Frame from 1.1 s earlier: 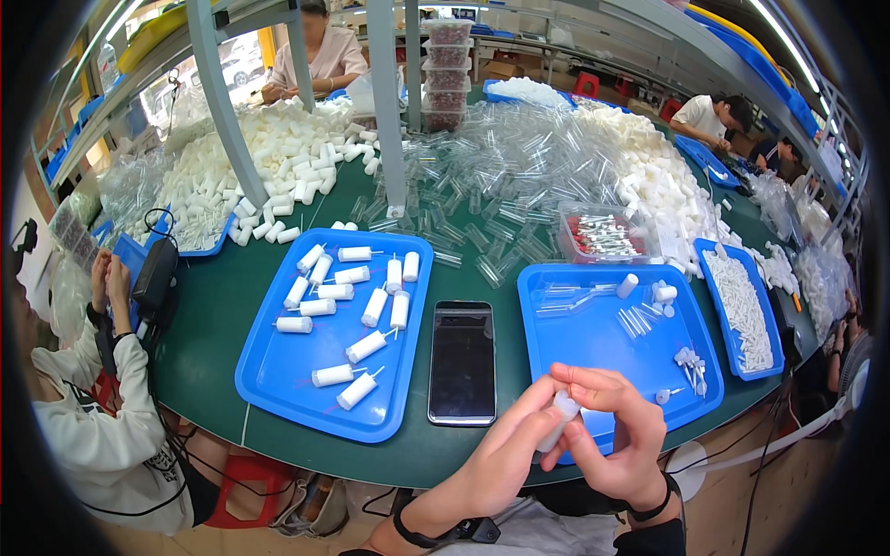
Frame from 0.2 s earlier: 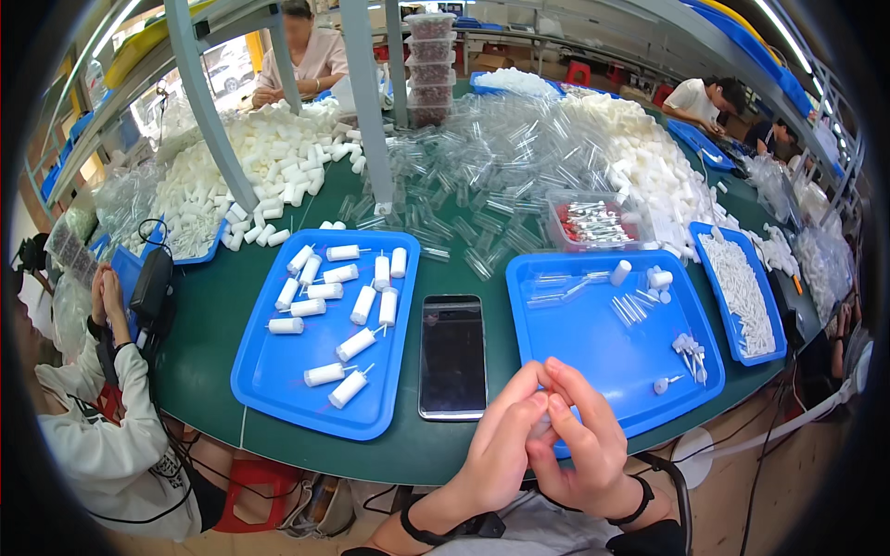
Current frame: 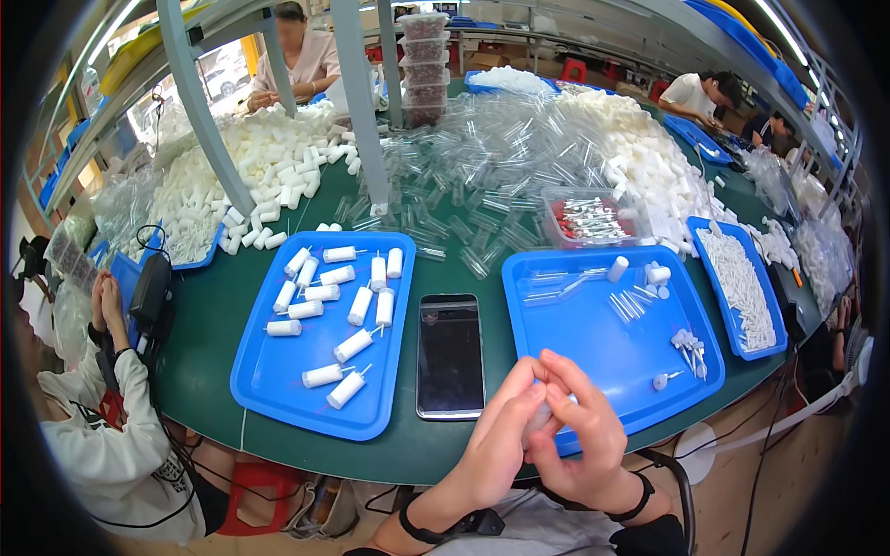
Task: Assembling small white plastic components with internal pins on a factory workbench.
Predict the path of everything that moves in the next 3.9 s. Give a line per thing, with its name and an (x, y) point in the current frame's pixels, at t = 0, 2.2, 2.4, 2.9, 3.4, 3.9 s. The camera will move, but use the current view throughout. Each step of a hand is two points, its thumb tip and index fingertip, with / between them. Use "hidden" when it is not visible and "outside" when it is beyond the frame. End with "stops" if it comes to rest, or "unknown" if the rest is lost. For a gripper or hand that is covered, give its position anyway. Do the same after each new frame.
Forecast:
white plastic cylinder with cap and pin: (537, 414) (536, 424) (535, 423) (537, 430) (587, 397) (568, 401)
left hand: (533, 381)/(557, 379) (554, 419)/(532, 392) (566, 410)/(558, 383) (567, 423)/(565, 335) (599, 407)/(605, 378) (595, 407)/(602, 404)
right hand: (522, 431)/(546, 383) (612, 417)/(648, 352) (620, 415)/(657, 347) (615, 414)/(642, 352) (609, 411)/(619, 363) (645, 439)/(614, 362)

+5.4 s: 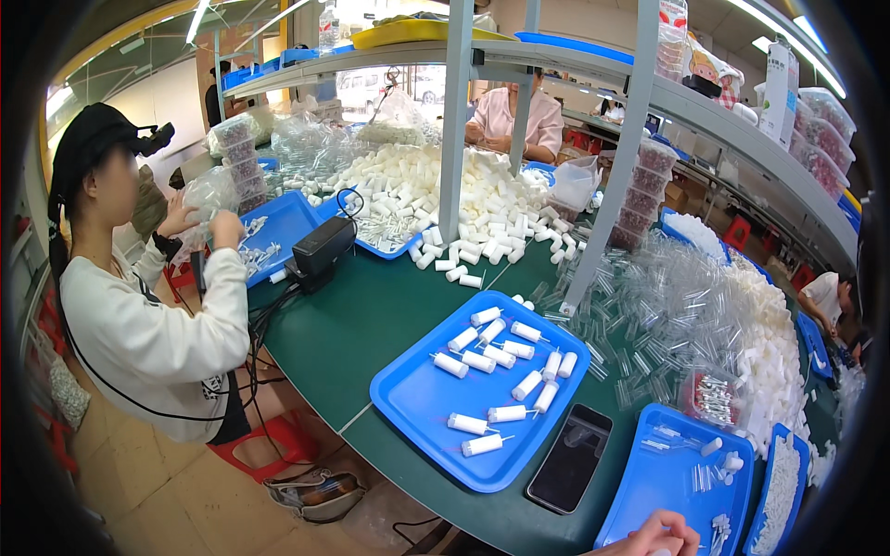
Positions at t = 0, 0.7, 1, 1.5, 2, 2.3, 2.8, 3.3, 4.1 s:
white plastic cylinder with cap and pin: (661, 552) (647, 542) (648, 538) (648, 540) (632, 531) (623, 525) (630, 497) (639, 512) (609, 491)
left hand: outside/(677, 546) (672, 555)/(667, 534) (672, 548)/(670, 534) (671, 547)/(669, 533) (667, 545)/(665, 542) (643, 528)/(652, 494) (611, 475)/(659, 467) (638, 524)/(657, 487) (624, 494)/(627, 496)
right hand: outside/(670, 528) outside/(686, 521) outside/(695, 515) (709, 555)/(684, 526) outside/(673, 544) outside/(666, 552) outside outside outside

